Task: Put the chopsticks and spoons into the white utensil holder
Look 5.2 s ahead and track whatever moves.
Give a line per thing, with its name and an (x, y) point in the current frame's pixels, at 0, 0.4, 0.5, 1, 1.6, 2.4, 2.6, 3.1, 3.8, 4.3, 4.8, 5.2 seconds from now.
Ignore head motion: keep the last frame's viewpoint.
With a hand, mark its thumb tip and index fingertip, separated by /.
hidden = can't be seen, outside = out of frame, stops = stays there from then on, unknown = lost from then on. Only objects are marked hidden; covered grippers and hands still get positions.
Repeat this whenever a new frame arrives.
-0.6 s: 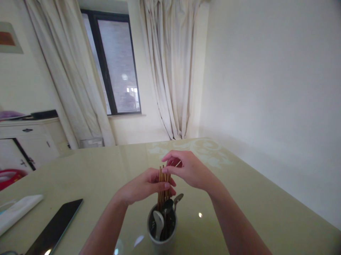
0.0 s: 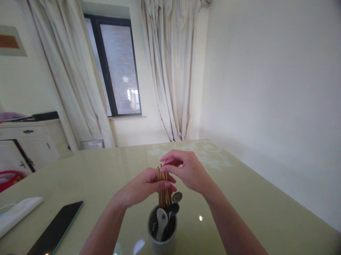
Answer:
white utensil holder: (163, 232) (163, 232) (163, 232) (163, 232) (163, 232) (163, 225) (164, 213) (166, 222) (164, 224) stops
bundle of wooden chopsticks: (164, 192) (162, 185) (156, 181) (132, 158) (133, 162) (135, 201) (135, 202) (135, 203) (133, 205) stops
metal spoon: (176, 200) (176, 200) (176, 200) (176, 200) (176, 200) (176, 200) (176, 200) (176, 200) (159, 193) (125, 179) (132, 185) (132, 186)
metal spoon: (173, 211) (173, 211) (173, 211) (173, 211) (173, 211) (173, 211) (173, 211) (173, 211) (167, 195) (169, 194) stops
left hand: (173, 184)/(175, 185) (168, 170)/(171, 174) (161, 165)/(164, 167) (127, 142)/(133, 144) (134, 145)/(137, 149) (147, 184)/(144, 186) (144, 185)/(143, 184) (143, 183)/(140, 178) (158, 178)/(157, 181) (137, 168)/(134, 169) (133, 179)/(132, 183) (135, 186)/(132, 184)
right hand: (161, 168)/(160, 163) (156, 163)/(154, 162) (155, 166)/(152, 161) (142, 179)/(143, 188) (145, 184)/(152, 190) (167, 206)/(159, 199) (168, 203)/(162, 186) (164, 204)/(160, 188) (164, 199)/(161, 188) (165, 197)/(163, 188) stops

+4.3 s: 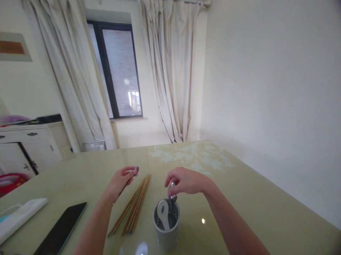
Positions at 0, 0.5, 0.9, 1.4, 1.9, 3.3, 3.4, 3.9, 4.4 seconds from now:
white ceramic spoon: (164, 213) (164, 213) (164, 213) (164, 213) (164, 213) (165, 209) (167, 203) (156, 160) (134, 181)
metal spoon: (128, 180) (134, 187) (135, 187) (138, 186) (133, 198) stops
metal spoon: (172, 194) (171, 193) (171, 193) (170, 193) (164, 178) (130, 191) (128, 196) (127, 199) (126, 203)
left hand: (140, 169)/(137, 170) (135, 181)/(134, 184) (137, 187)/(134, 186) (140, 187)/(136, 185) (148, 163)/(150, 167) (130, 191)/(129, 190) (131, 190)/(128, 191) (156, 159)/(155, 169) (130, 182)/(130, 185)
right hand: (168, 198)/(165, 189) (168, 198)/(165, 189) (169, 196)/(165, 188) (168, 192)/(164, 187) (169, 159)/(170, 158) (168, 197)/(162, 202) (170, 190)/(164, 195) (165, 160)/(165, 151) (187, 209)/(174, 188)

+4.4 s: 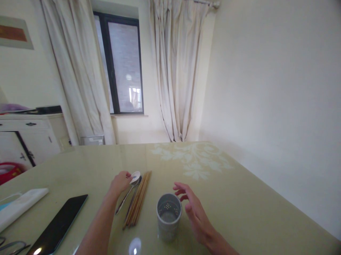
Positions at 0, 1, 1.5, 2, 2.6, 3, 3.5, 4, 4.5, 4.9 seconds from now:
white utensil holder: (169, 217) (174, 200) (174, 198) (171, 200) (174, 204) (178, 208) (180, 218) (181, 225) (177, 228) (174, 226)
bundle of wooden chopsticks: (139, 199) (143, 192) (143, 192) (142, 192) (144, 195) (153, 200) (153, 194) (154, 193) stops
white ceramic spoon: (134, 177) (134, 182) (134, 182) (133, 182) (138, 184) (148, 189) (146, 190) (145, 195) stops
left hand: (130, 178)/(130, 180) (143, 191)/(135, 179) (145, 194)/(136, 180) (144, 190)/(139, 178) (147, 192)/(144, 179) (156, 198)/(153, 182) (150, 199)/(150, 183) (151, 199)/(153, 194) (152, 197)/(152, 200) (155, 197)/(155, 201)
right hand: (189, 206)/(175, 186) (168, 206)/(174, 180) (170, 206)/(175, 180) (168, 211)/(175, 179) (171, 215)/(173, 191) (179, 224)/(175, 194) (184, 239)/(173, 200) (187, 249)/(171, 207) outside/(168, 216) (184, 254)/(170, 206)

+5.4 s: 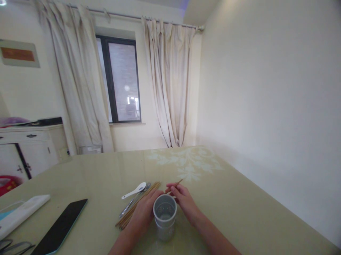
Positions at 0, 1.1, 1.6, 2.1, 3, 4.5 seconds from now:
wooden chopstick: hidden hidden (169, 157) (178, 156) (170, 192) (167, 196)
left hand: (161, 202)/(165, 199) (150, 198)/(149, 201) (166, 162)/(163, 166) (158, 167)/(156, 175) (148, 200)/(149, 197) (148, 176)/(148, 180)
right hand: (171, 186)/(168, 187) (158, 176)/(165, 189) (173, 152)/(170, 154) (196, 140)/(192, 145) (164, 167)/(169, 177) (188, 142)/(185, 144)

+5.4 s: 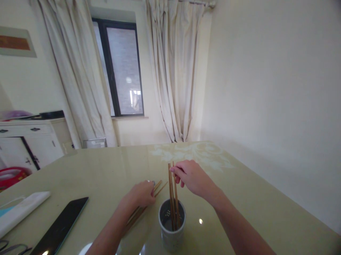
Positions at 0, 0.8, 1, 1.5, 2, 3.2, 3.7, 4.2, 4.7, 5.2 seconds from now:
wooden chopstick: (153, 198) (171, 173) (181, 170) (180, 186) (177, 193) (179, 193) hidden hidden hidden hidden
wooden chopstick: hidden hidden hidden hidden (147, 198) (175, 163) (171, 190) (170, 196) hidden hidden
wooden chopstick: hidden hidden hidden hidden hidden hidden (143, 202) (145, 199) (158, 181) (184, 172)
left hand: (150, 198)/(151, 198) (170, 170)/(169, 175) (161, 177)/(161, 182) (145, 198)/(148, 196) (147, 200)/(148, 196) (165, 170)/(165, 176) (144, 193)/(145, 193) (145, 196)/(147, 195) (161, 172)/(159, 176) (151, 176)/(151, 179)
right hand: (171, 168)/(175, 181) (182, 151)/(177, 155) (189, 147)/(186, 153) (176, 164)/(177, 173) (173, 171)/(177, 182) (182, 151)/(180, 156) (170, 173)/(172, 183) (168, 176)/(171, 181) (170, 158)/(169, 159) (189, 147)/(190, 154)

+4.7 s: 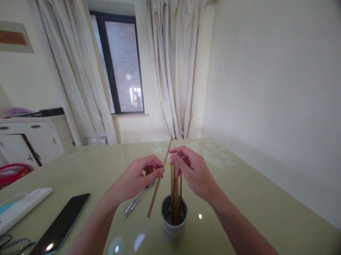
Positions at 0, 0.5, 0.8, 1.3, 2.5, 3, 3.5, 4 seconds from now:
white ceramic spoon: hidden (146, 182) (146, 182) (146, 181) (171, 191) (168, 205) (168, 207) (168, 209)
metal spoon: (134, 201) (134, 201) (134, 201) (134, 201) (134, 201) (138, 196) stops
wooden chopstick: (160, 178) (187, 168) (185, 183) (182, 190) hidden hidden hidden hidden
left hand: (163, 169)/(161, 172) (152, 173)/(153, 175) (143, 182)/(143, 182) (144, 184)/(144, 181) (153, 163)/(154, 168) (141, 187)/(142, 186) stops
right hand: (172, 154)/(170, 156) (192, 144)/(192, 151) (184, 156)/(186, 168) (179, 166)/(186, 178) (171, 177)/(174, 181) (169, 194)/(170, 197) (170, 196)/(171, 199) (170, 198)/(171, 201)

